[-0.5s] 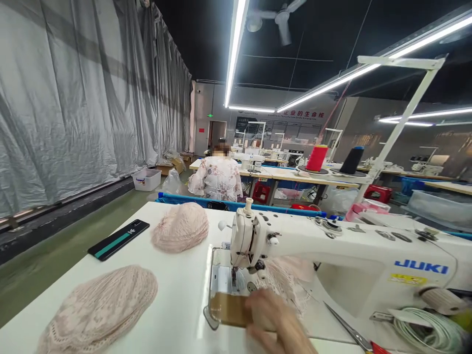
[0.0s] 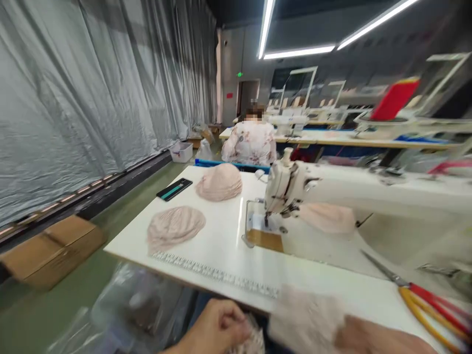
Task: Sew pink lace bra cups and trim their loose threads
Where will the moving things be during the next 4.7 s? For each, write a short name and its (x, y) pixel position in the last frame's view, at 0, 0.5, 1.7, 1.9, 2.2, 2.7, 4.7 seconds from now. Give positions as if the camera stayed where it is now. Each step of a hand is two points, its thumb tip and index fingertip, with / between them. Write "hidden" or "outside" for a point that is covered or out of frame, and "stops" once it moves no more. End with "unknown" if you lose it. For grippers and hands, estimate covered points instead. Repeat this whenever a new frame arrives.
pink lace bra cup: (249, 341) outside outside outside outside outside outside
left hand: (256, 337)/(244, 339) outside outside outside outside outside outside

